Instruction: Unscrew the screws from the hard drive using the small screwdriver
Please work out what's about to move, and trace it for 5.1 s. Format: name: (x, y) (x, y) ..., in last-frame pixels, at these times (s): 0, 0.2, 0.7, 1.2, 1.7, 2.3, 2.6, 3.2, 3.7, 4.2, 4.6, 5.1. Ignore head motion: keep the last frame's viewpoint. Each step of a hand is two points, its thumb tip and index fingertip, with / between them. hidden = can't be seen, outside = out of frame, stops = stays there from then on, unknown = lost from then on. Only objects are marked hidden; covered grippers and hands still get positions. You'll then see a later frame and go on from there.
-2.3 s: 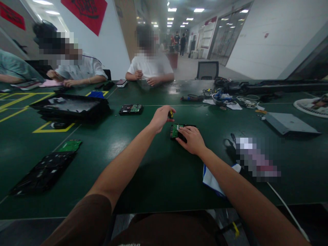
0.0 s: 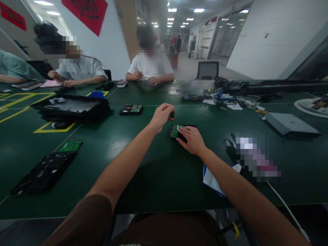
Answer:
left hand: (174, 107)/(173, 109) (175, 108)/(176, 109) (175, 107)/(177, 110) (174, 108)/(177, 111) (176, 109)/(178, 112) (177, 109)/(180, 112) (177, 109)/(178, 112) (176, 109)/(177, 111) (177, 108)/(177, 110) (174, 108)/(176, 110) (174, 106)/(176, 112) (177, 110)/(180, 116)

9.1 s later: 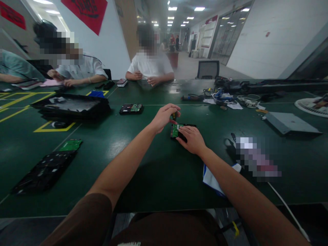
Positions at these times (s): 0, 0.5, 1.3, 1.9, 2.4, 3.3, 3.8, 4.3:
left hand: (178, 109)/(180, 110) (175, 108)/(177, 109) (177, 110)/(179, 113) (176, 108)/(179, 109) (174, 108)/(177, 110) (181, 107)/(179, 110) (180, 106)/(179, 109) (179, 102)/(179, 105)
right hand: (177, 138)/(177, 130) (178, 138)/(177, 130) (177, 138)/(177, 130) (178, 138)/(177, 130) (177, 138)/(177, 130) (178, 138)/(177, 130) (179, 137)/(178, 130) (206, 127)/(221, 118)

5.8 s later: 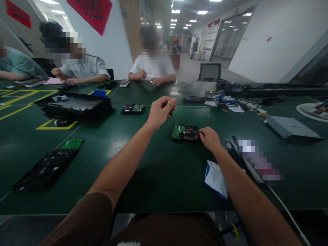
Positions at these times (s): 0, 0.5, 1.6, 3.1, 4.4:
left hand: (176, 99)/(176, 103) (176, 100)/(176, 103) (176, 99)/(176, 103) (179, 106)/(177, 109) (179, 110)/(178, 107)
right hand: (200, 132)/(198, 132) (199, 129)/(198, 131) (176, 135)/(177, 136) (181, 140)/(184, 124) (197, 135)/(197, 128)

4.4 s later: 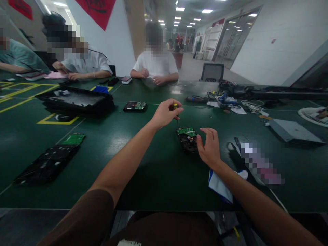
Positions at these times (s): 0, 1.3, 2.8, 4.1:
right hand: (200, 135)/(200, 128) (188, 133)/(188, 129) (179, 143)/(186, 131) (180, 143)/(187, 132)

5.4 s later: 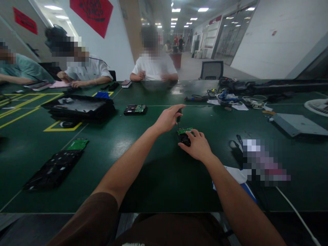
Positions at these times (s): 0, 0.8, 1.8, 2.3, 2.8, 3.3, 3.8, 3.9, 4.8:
left hand: (179, 114)/(186, 106) (185, 112)/(187, 111) (179, 105)/(181, 106) stops

